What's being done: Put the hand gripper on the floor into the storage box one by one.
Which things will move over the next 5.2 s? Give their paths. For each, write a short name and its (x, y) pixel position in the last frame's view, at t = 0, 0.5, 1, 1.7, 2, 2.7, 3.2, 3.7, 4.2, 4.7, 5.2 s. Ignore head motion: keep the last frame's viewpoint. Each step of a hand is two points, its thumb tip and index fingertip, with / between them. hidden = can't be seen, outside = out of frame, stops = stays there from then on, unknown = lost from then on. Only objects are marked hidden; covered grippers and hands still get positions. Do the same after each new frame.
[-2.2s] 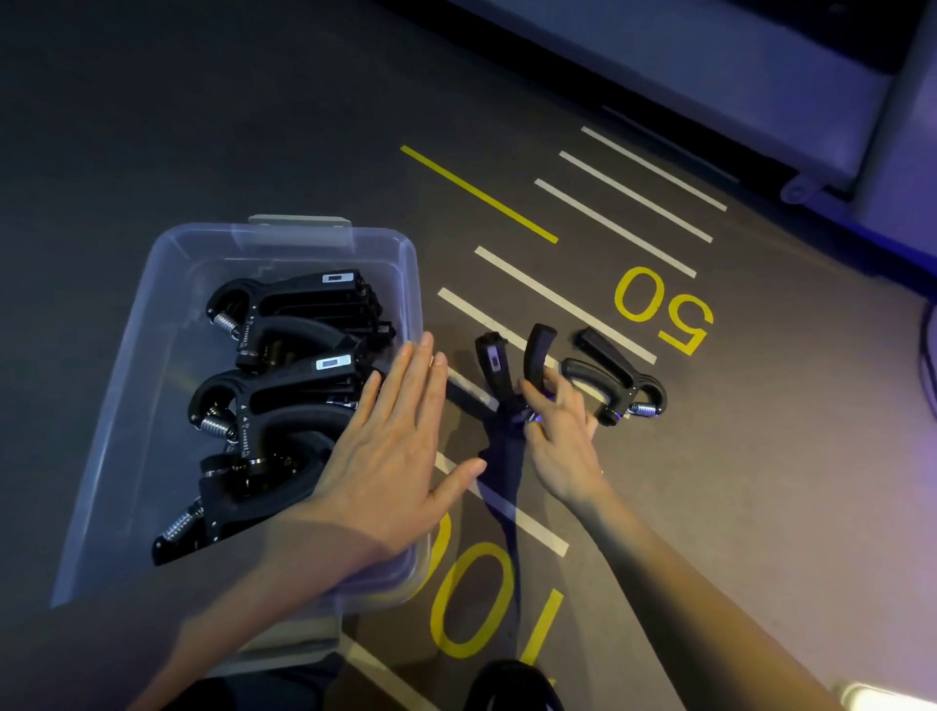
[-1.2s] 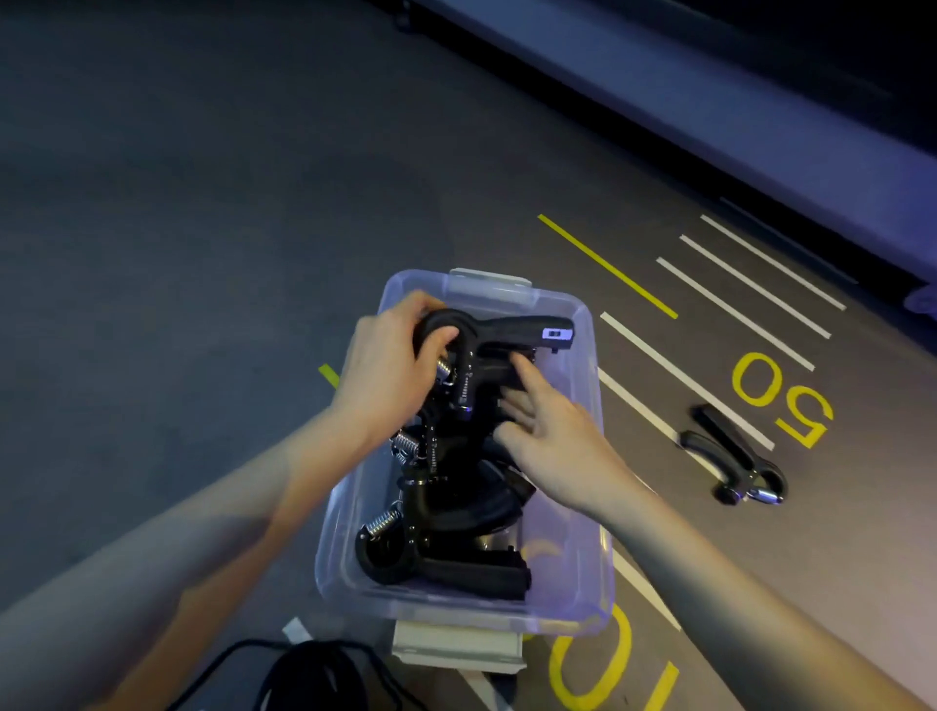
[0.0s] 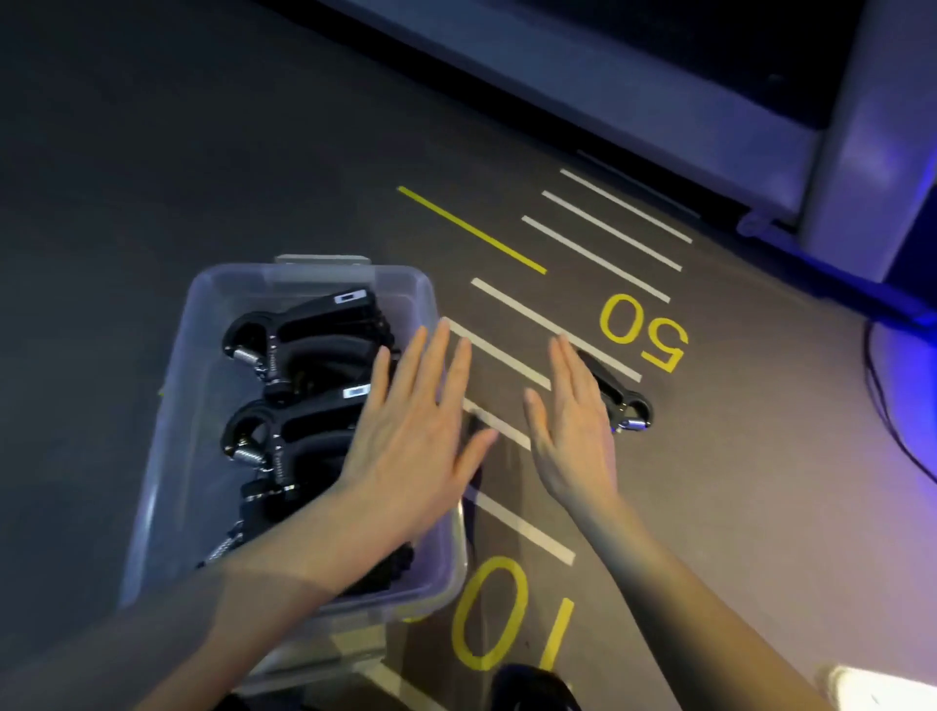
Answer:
black hand gripper: (621, 399) (621, 399) (611, 391) (337, 378) (303, 400) (288, 358) (291, 404) (295, 407) (307, 404) stops
left hand: (500, 421)/(463, 346) (557, 417)/(509, 338) (554, 415)/(511, 343) (305, 442)/(204, 339) (279, 477)/(250, 397) (280, 436)/(203, 344) (234, 409)/(252, 330) (295, 452)/(270, 382) (309, 476)/(262, 383) (309, 477)/(274, 388) (306, 474)/(268, 395)
right hand: (533, 387)/(561, 341) (587, 427)/(603, 392) (601, 427)/(595, 410) (337, 489)/(359, 431) (300, 478)/(322, 439) (316, 362)/(284, 320) (346, 356)/(292, 384) (314, 468)/(310, 372) (320, 449)/(311, 367) (287, 392)/(325, 289) (301, 405)/(340, 309)

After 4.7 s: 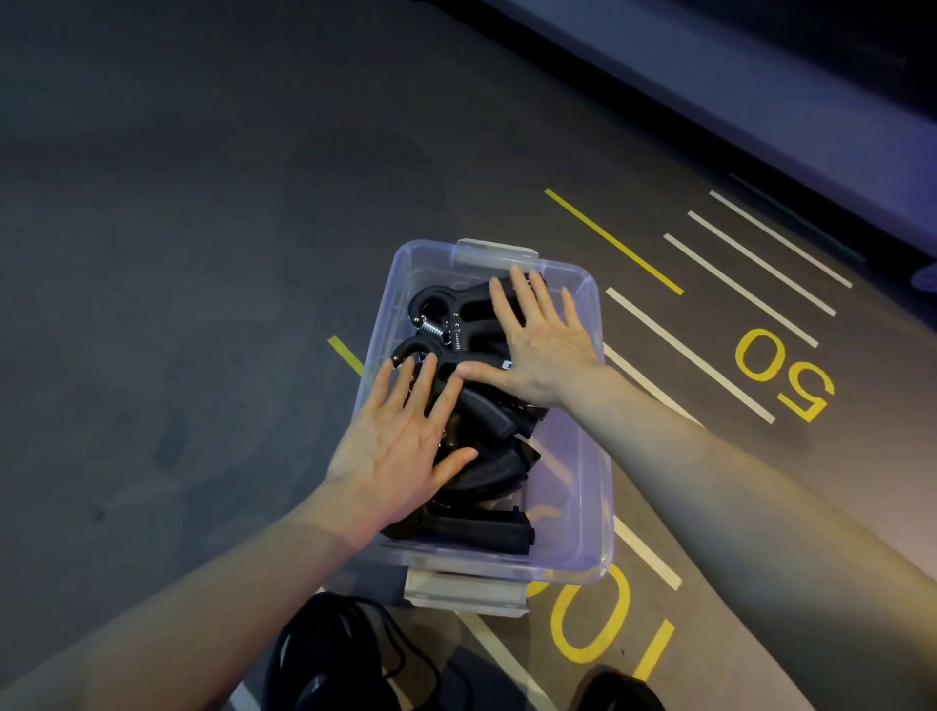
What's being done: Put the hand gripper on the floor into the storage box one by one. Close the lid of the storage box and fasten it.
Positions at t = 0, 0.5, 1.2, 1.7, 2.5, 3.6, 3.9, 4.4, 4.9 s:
white box lid with gray handle: hidden hidden outside outside outside (776, 389) (551, 370) (475, 413) (481, 406)
left hand: (479, 436)/(455, 354) (472, 433)/(441, 359) outside outside outside (722, 430)/(709, 276) (489, 402)/(462, 275) (425, 424)/(409, 328) (427, 403)/(406, 336)
right hand: (458, 360)/(497, 275) (483, 373)/(521, 295) outside outside outside (747, 311)/(803, 301) (525, 303)/(567, 251) (476, 358)/(497, 319) (488, 311)/(524, 261)

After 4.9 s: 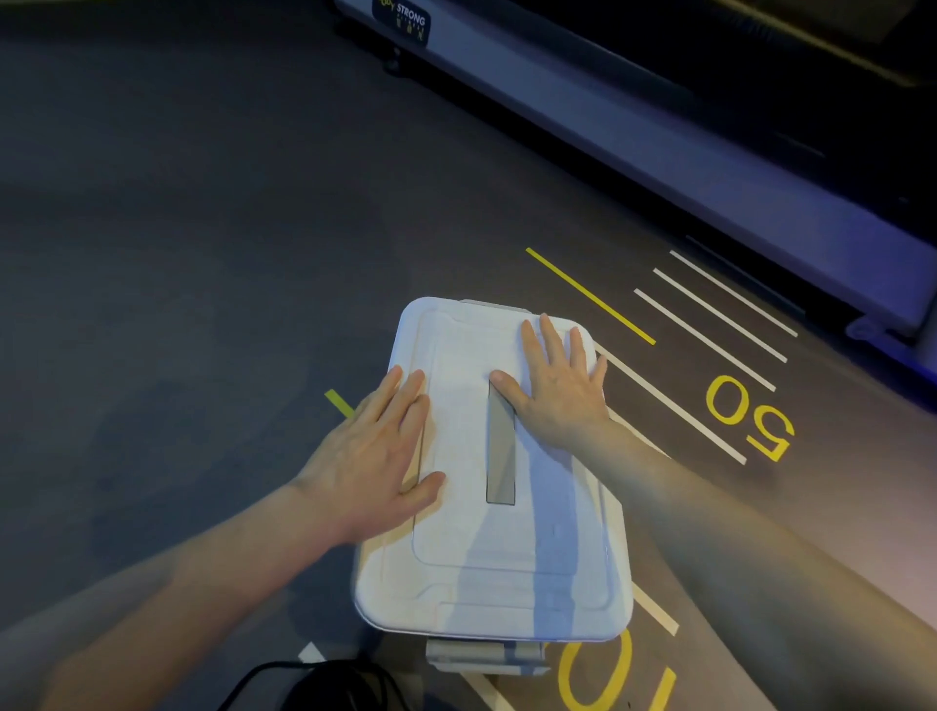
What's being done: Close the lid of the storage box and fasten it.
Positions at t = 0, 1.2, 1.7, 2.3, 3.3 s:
left hand: (448, 462)/(418, 395) (504, 439)/(449, 358) (504, 440)/(448, 355) (498, 500)/(496, 428) (483, 642)/(483, 534)
right hand: (494, 369)/(523, 322) (485, 305)/(497, 311) (491, 318)/(481, 289) (490, 673)/(495, 548) (517, 607)/(515, 547)

